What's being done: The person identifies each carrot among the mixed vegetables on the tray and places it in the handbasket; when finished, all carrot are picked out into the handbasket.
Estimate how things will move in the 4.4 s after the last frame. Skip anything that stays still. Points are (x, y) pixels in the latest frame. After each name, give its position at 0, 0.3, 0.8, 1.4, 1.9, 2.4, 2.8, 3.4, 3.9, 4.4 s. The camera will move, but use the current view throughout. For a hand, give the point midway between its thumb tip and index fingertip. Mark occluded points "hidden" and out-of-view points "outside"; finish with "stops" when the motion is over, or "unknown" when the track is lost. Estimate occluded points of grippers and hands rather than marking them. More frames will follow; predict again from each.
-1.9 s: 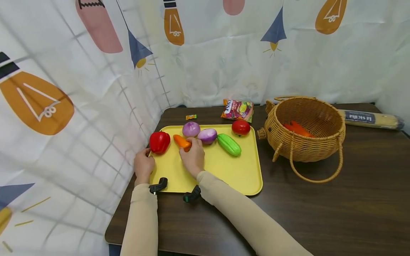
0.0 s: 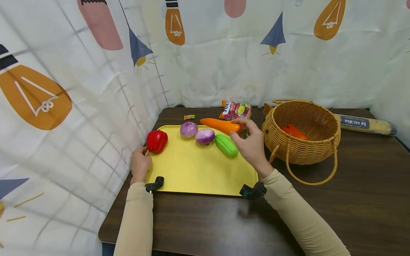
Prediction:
orange toy carrot: (223, 126) (231, 123) (256, 112) (277, 105) (298, 104) (313, 106) (320, 110) (304, 115) (297, 118) (287, 127)
right hand: (227, 128) (236, 123) (263, 111) (285, 106) (304, 103) (320, 103) (328, 108) (310, 112) (301, 113) (302, 111)

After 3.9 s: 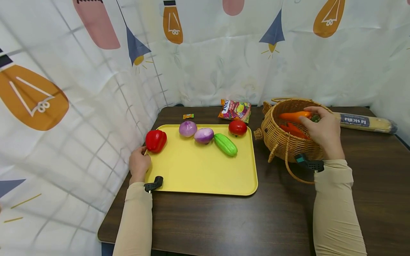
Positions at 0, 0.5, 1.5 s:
orange toy carrot: (296, 117) (286, 126) (286, 126)

